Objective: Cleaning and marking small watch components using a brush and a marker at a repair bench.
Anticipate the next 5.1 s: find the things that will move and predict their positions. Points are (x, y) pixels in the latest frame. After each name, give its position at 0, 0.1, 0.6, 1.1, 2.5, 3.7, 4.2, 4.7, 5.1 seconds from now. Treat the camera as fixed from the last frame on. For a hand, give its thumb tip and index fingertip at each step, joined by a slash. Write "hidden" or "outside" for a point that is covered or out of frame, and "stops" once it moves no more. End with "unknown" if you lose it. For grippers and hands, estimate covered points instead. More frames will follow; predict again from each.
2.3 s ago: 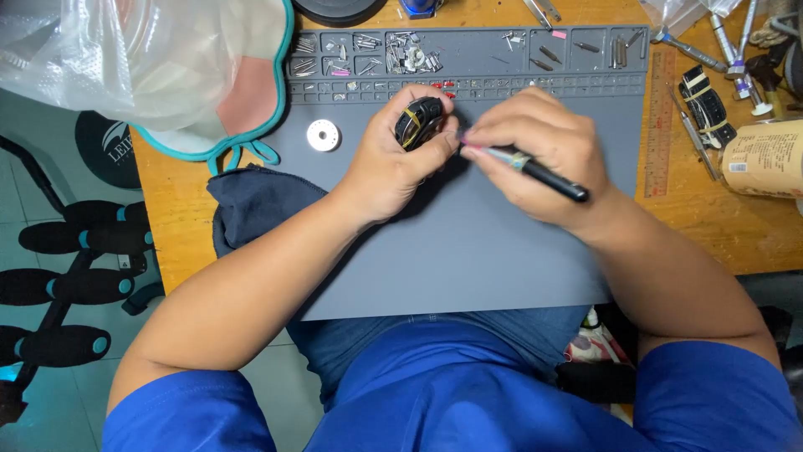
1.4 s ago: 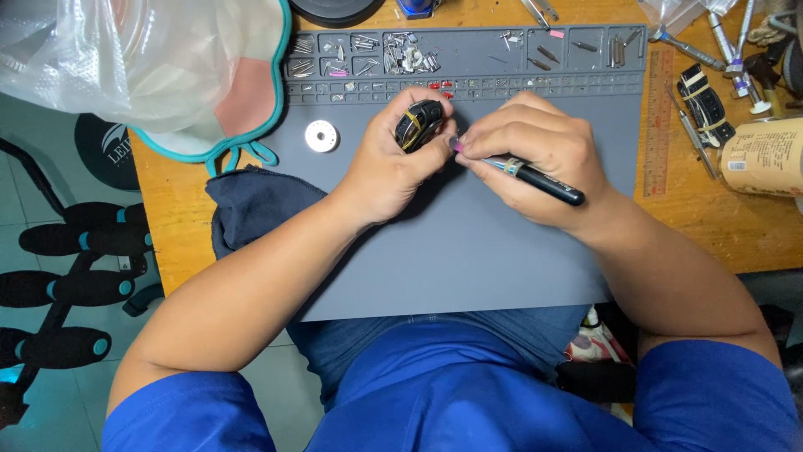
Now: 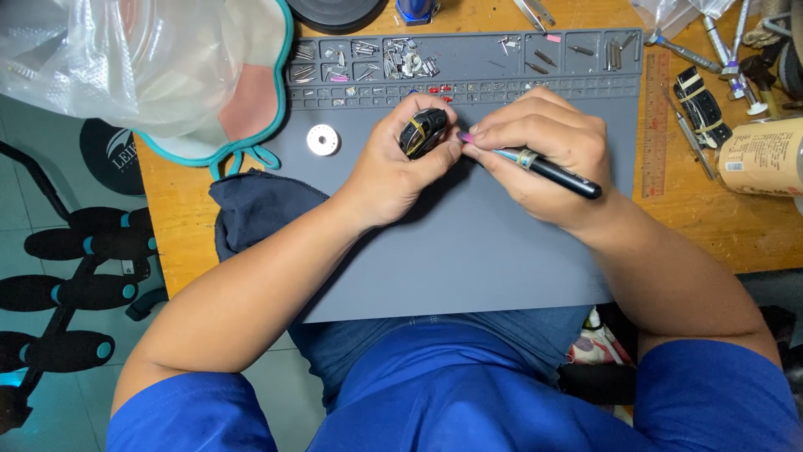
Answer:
black-handled brush with pink bristles: (531, 162) (517, 164) (509, 177) (510, 169) (491, 188) (500, 174) (503, 177) (509, 169) (511, 158)
right hand: (460, 147)/(476, 144) (453, 155)/(465, 150) (452, 160)/(457, 158) (462, 143)/(464, 145) (456, 159)/(452, 167) (450, 150)/(457, 151) (451, 160)/(457, 158) (452, 159)/(460, 156) (460, 150)/(466, 149)

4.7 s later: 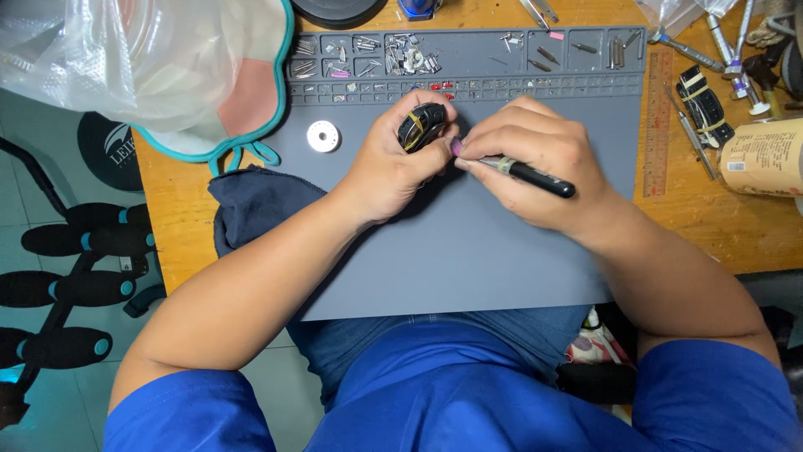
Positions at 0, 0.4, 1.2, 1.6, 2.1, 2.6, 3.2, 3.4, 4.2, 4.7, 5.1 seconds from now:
right hand: (455, 158)/(463, 155) (463, 149)/(469, 149) (455, 155)/(463, 152) (454, 159)/(460, 157) (453, 159)/(460, 153) (462, 156)/(470, 145) (469, 143)/(469, 137) (463, 161)/(461, 152) (473, 151)/(476, 146) (466, 144)/(467, 134) (468, 148)/(471, 136)

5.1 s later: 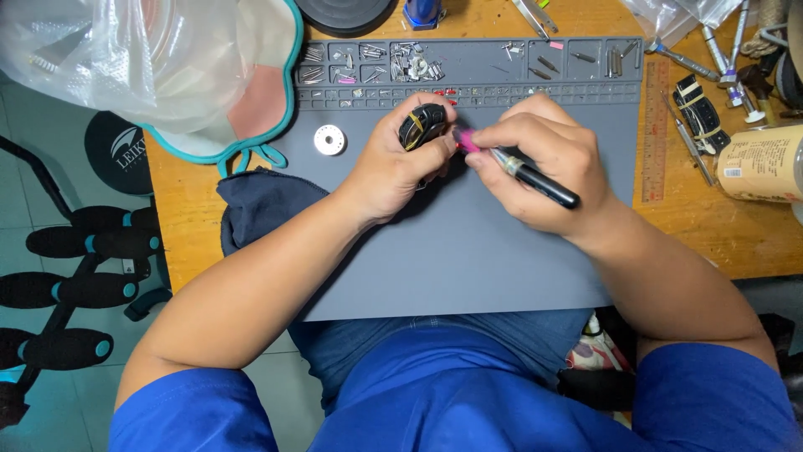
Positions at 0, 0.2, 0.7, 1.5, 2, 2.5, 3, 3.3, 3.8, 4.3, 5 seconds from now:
black-handled brush with pink bristles: (518, 169) (505, 171) (525, 179) (506, 170) (500, 174) (507, 177) (518, 171) (521, 172) (517, 165) (544, 139) (544, 139)
black bundle tied with yellow rubber bands: (422, 126) (418, 121) (422, 125) (419, 122) (420, 124) (419, 124) (424, 130) (428, 140) stops
left hand: (455, 138)/(451, 121) (452, 136)/(449, 117) (456, 137)/(450, 121) (449, 141)/(453, 114) (450, 144)/(454, 119) (451, 144)/(455, 116) (455, 147)/(459, 120) (447, 152)/(454, 125) (453, 147)/(454, 121) (457, 148)/(452, 130) (463, 150)/(457, 136)
right hand: (471, 150)/(474, 138) (463, 159)/(462, 150) (474, 159)/(478, 150) (474, 150)/(471, 148) (469, 154)/(465, 149) (469, 157)/(464, 160) (474, 154)/(474, 150) (474, 157)/(475, 157) (475, 155)/(470, 150) (496, 134)/(492, 109) (463, 155)/(471, 155)

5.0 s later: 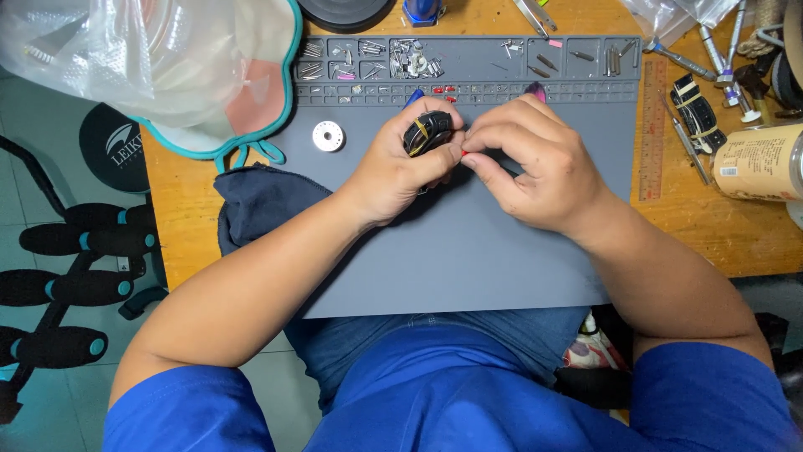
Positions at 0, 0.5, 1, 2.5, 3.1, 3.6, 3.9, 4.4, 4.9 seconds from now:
black bundle tied with yellow rubber bands: (427, 133) (468, 184) stops
tiny red watch component: (463, 152) (510, 105) (481, 141) (383, 65) (439, 98) (451, 113) (460, 120) (464, 125) (460, 127)
blue and silver marker: (409, 105) (409, 105) (409, 105) (460, 134) (601, 67) (550, 49) (572, 64) (582, 123) (568, 121)
blue marker cap: (415, 95) (415, 95) (415, 95) (415, 116) (542, 101) (514, 98) (499, 96) stops
left hand: (463, 145)/(457, 131) (465, 198)/(488, 163) (466, 145)/(471, 140) (376, 75)/(380, 80) (430, 104)/(428, 114) (443, 118)/(443, 122) (452, 125)/(450, 129) stops
right hand: (462, 150)/(471, 150) (513, 98)/(517, 100) (481, 137)/(486, 134) (483, 150)/(460, 126) (562, 78)/(544, 78) (535, 73)/(530, 76) (559, 79)/(551, 57) (555, 146)/(558, 123) (539, 138)/(542, 117)

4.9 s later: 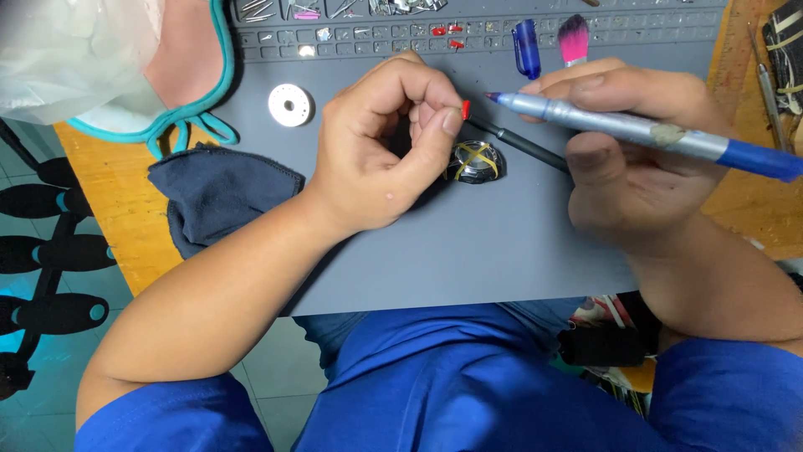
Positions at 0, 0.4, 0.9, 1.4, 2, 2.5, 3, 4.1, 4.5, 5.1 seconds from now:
blue and silver marker: (646, 132) (621, 163) (603, 179) (600, 184) (605, 183) (611, 185) (610, 187) (611, 196) (605, 203) (612, 201)
right hand: (587, 138)/(591, 98) (559, 166)/(570, 128) (539, 176)/(553, 134) (535, 176)/(545, 141) (542, 176)/(551, 138) (548, 170)/(555, 132) (545, 173)/(552, 136) (543, 178)/(552, 141) (538, 186)/(545, 152) (541, 188)/(553, 148)

